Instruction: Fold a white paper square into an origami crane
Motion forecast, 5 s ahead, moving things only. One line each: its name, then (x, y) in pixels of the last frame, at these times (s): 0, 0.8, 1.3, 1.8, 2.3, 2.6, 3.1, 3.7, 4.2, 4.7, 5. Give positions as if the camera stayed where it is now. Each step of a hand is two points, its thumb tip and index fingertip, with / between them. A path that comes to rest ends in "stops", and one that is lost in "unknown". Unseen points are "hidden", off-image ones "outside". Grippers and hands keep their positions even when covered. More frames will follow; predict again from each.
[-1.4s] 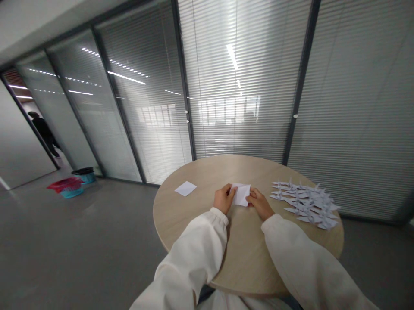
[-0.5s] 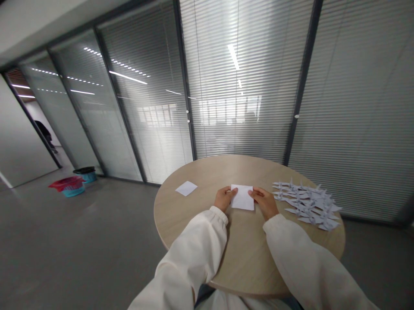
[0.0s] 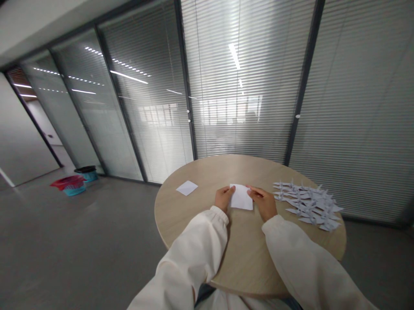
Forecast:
left hand: (236, 187)/(236, 192) (233, 185)/(237, 190) (233, 184)/(237, 188) (237, 187)/(237, 190) (242, 190)/(243, 191) (244, 191)/(243, 192) (243, 190)/(243, 193) (240, 187)/(240, 192) (237, 186)/(238, 193) (243, 193)/(239, 195) (243, 194)/(240, 194)
right hand: (250, 192)/(247, 186) (244, 200)/(236, 196) (245, 200)/(237, 197) (243, 200)/(237, 192) (244, 196)/(242, 198) (243, 197)/(241, 198) (243, 197)/(241, 199) stops

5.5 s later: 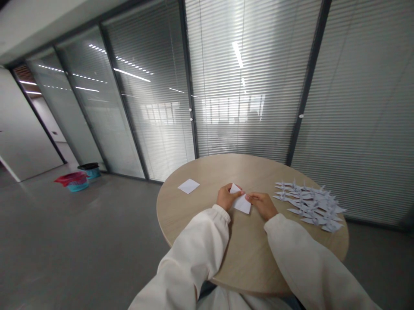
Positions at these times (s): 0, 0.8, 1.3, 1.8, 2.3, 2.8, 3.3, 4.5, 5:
white origami paper: (241, 201) (248, 198) (248, 202) (240, 193) (240, 190) (245, 191) (246, 192) (248, 195) (250, 191)
left hand: (244, 192)/(241, 190) (243, 189)/(244, 194) (247, 194)/(247, 194) (238, 188)/(238, 191) (238, 187)/(238, 191) (245, 192)/(243, 193) (247, 194)/(246, 196) (250, 201)/(249, 202) (246, 194)/(242, 191)
right hand: (246, 197)/(244, 199) (255, 188)/(253, 191) (253, 190)/(250, 191) (249, 195)/(243, 190) (244, 199)/(242, 197) (248, 195)/(249, 195) (248, 195)/(251, 193) (248, 195)/(253, 182) (251, 192)/(255, 184)

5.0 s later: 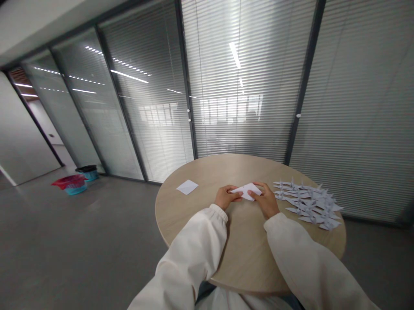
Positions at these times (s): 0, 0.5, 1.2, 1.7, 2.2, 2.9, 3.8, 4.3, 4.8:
left hand: (244, 194)/(241, 191) (242, 191)/(240, 188) (236, 185)/(238, 187) (235, 183)/(236, 187) (238, 186)/(238, 190) (241, 188)/(240, 193) (241, 190)/(239, 196) (242, 192)/(238, 200) (243, 192)/(241, 202)
right hand: (249, 192)/(253, 184) (247, 194)/(248, 190) (248, 194)/(249, 189) (247, 193)/(248, 188) (247, 193)/(249, 188) (245, 194)/(247, 189) (244, 197)/(245, 195) (245, 197)/(245, 194) (247, 193)/(246, 190)

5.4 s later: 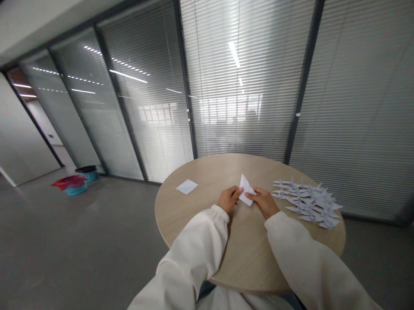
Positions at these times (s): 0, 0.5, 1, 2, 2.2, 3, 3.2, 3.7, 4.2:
white origami paper: (246, 191) (243, 195) (241, 200) (245, 197) (247, 194) (242, 193) (243, 197) (244, 195) (238, 190)
left hand: (242, 189)/(241, 198) (241, 189)/(238, 195) (239, 186)/(237, 194) (247, 197)/(242, 182) (248, 206)/(245, 182) (237, 187)/(239, 187) (240, 191)/(241, 191) (240, 189)/(238, 194) (232, 183)/(233, 187)
right hand: (246, 194)/(245, 190) (243, 199)/(242, 195) (241, 203)/(238, 198) (249, 191)/(245, 193) (253, 188)/(250, 189) (248, 191)/(246, 193) stops

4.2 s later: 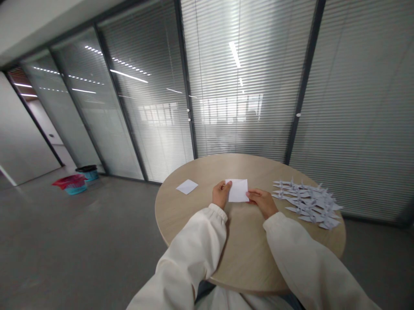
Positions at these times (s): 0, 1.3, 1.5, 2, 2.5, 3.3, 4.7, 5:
white origami paper: (237, 190) (235, 196) (234, 196) (234, 196) (234, 195) (238, 201) stops
left hand: (231, 182)/(232, 187) (233, 183)/(236, 188) (233, 183)/(236, 188) (232, 182)/(236, 187) (236, 186)/(235, 189) (241, 188)/(241, 191) (239, 186)/(238, 192) (239, 187)/(236, 193)
right hand: (247, 194)/(246, 192) (246, 197)/(239, 194) (245, 198)/(237, 196) (245, 199)/(237, 196) (245, 199)/(237, 194) (243, 196)/(241, 198) (241, 199)/(241, 202) (241, 200)/(241, 204)

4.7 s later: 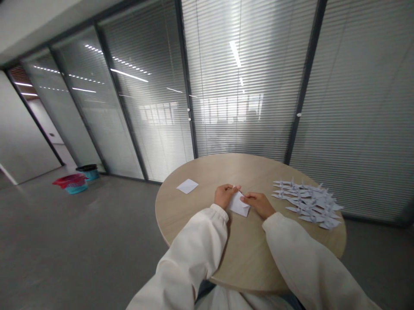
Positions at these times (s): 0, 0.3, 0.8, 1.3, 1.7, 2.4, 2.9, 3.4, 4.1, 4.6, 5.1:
white origami paper: (239, 203) (238, 204) (239, 202) (240, 203) (238, 200) (240, 200) (244, 202) (243, 199) (246, 196) (246, 200) (238, 189)
right hand: (242, 198)/(242, 202) (241, 200)/(242, 204) (242, 198)/(241, 202) (243, 197)/(242, 200) (244, 197)/(242, 201) (247, 194)/(244, 197) (248, 194)/(246, 196) (250, 191)/(247, 194) (253, 189)/(251, 191) (252, 189)/(250, 192) (245, 198)/(240, 193)

